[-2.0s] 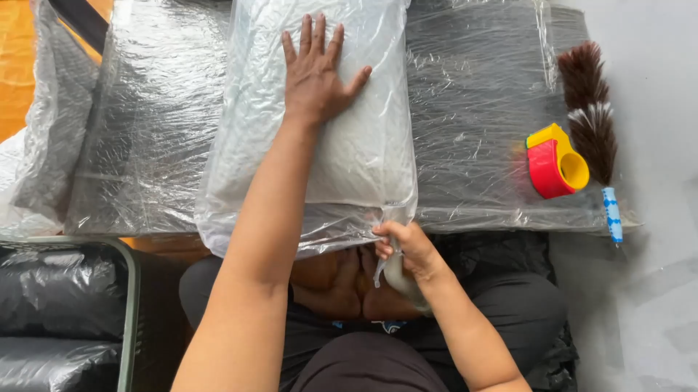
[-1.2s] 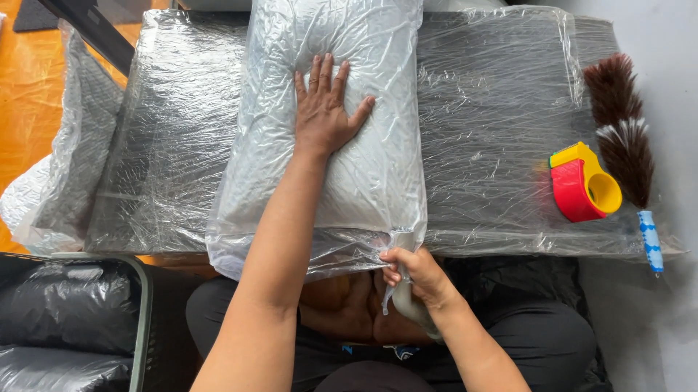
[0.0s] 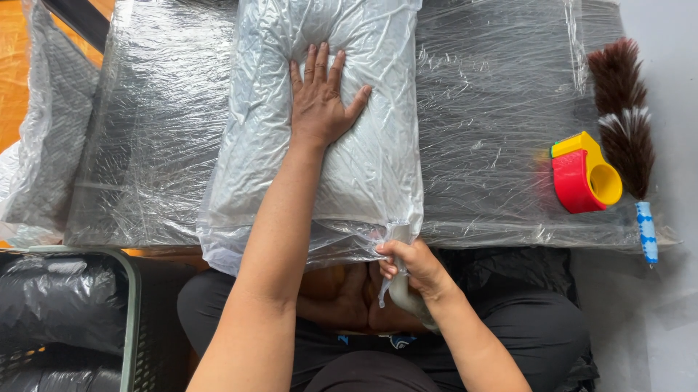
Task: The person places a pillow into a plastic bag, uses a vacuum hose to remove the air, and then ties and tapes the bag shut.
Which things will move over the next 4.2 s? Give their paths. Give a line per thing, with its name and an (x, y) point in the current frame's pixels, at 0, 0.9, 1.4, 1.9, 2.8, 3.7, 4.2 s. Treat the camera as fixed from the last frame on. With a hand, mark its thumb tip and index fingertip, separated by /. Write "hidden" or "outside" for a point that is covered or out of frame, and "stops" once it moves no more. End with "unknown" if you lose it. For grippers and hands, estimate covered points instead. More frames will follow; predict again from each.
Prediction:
right hand: (377, 247)/(391, 259) (377, 248)/(392, 258) (376, 247)/(391, 256) (376, 247)/(373, 245) (375, 246)/(389, 252) stops

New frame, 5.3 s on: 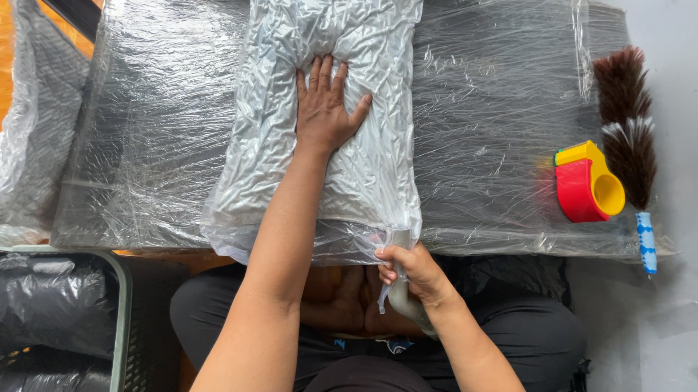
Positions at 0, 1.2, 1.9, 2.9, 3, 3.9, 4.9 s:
left hand: (370, 97)/(344, 62) (369, 97)/(345, 63) (369, 98)/(345, 64) (301, 93)/(275, 72) (299, 92)/(274, 72) (333, 61)/(302, 38) (390, 21)/outside

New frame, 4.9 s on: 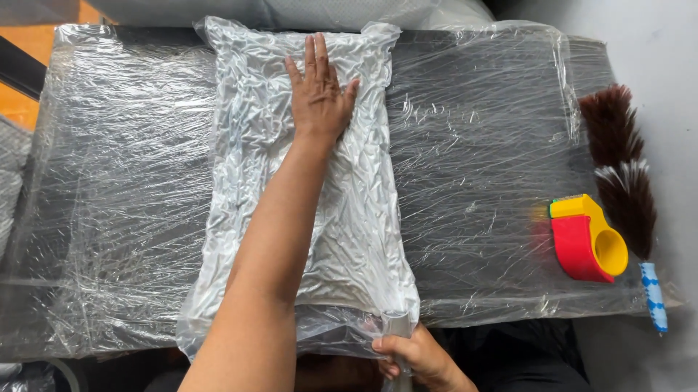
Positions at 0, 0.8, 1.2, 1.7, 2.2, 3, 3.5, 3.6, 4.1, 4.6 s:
white pillow in clear plastic bag: (302, 177) (299, 172) (301, 172) (302, 172) (302, 171) (297, 180) (295, 198) (293, 198) (294, 192) (296, 197)
vacuum hose with grey nozzle: (399, 376) (400, 365) (397, 367) (401, 363) (399, 362) (401, 388) outside outside (397, 391) outside
left hand: (363, 81)/(332, 56) (372, 76)/(344, 54) (353, 77)/(316, 31) (339, 59)/(291, 45) (327, 72)/(264, 42) (348, 111)/(305, 74) (384, 246)/(368, 191) stops
right hand: (373, 344)/(365, 330) (370, 345)/(370, 344) (373, 343)/(364, 331) (372, 343)/(366, 338) (373, 342)/(365, 329) (371, 341)/(383, 351) (366, 344)/(387, 361) (365, 343)/(386, 359) (370, 336)/(376, 336) (369, 338)/(375, 337)

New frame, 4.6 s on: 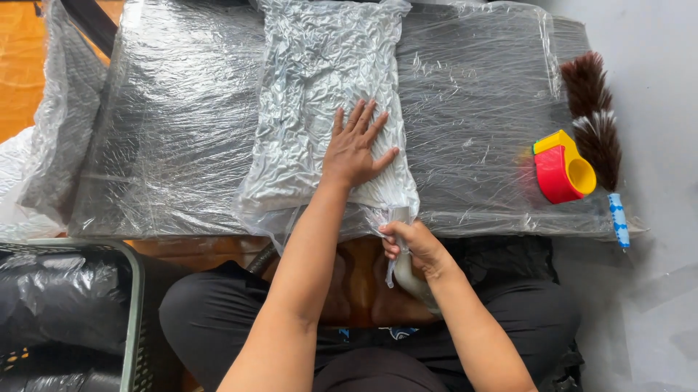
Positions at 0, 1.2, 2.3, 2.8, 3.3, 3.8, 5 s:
left hand: (400, 151)/(387, 113) (301, 139)/(272, 117) stops

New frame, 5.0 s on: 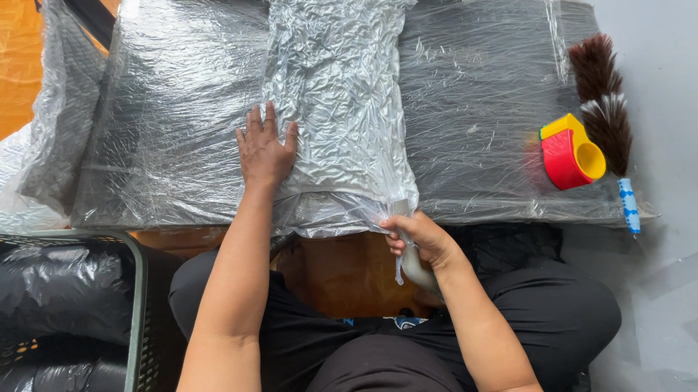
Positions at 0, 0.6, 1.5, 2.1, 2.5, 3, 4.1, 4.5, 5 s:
left hand: (298, 123)/(272, 106) (299, 123)/(271, 106) (298, 124)/(271, 106) (298, 123)/(272, 106) (298, 122)/(272, 105) (298, 122)/(271, 107) (411, 38)/outside (401, 1)/outside (345, 18)/outside

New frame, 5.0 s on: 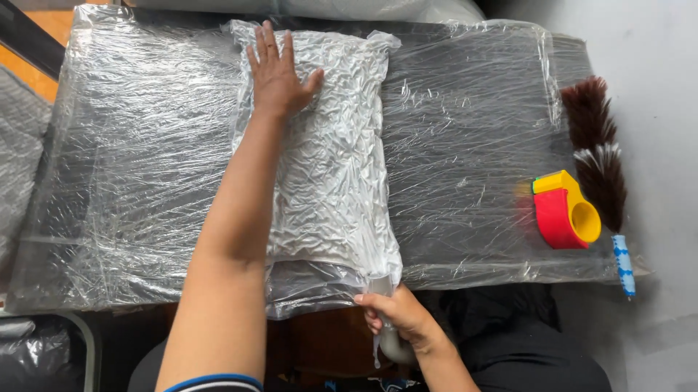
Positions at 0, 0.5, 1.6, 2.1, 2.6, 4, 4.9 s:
white pillow in clear plastic bag: (311, 152) (310, 164) (301, 184) (295, 186) (288, 198) (307, 170) (315, 152)
vacuum hose with grey nozzle: (390, 344) (388, 349) (393, 364) (389, 370) (384, 380) (357, 364) (371, 292)
left hand: (323, 70)/(286, 29) (300, 119)/(260, 90) (398, 340)/(387, 323) (375, 324)/(389, 330) (370, 320)/(388, 351) (320, 340)/(339, 335) (338, 275)/(360, 277)
right hand: (355, 300)/(374, 312) (353, 299)/(372, 315) (352, 301)/(365, 312) (346, 303)/(363, 315) (340, 318)/(345, 331) (386, 281)/(381, 276) (395, 258)/(406, 265)

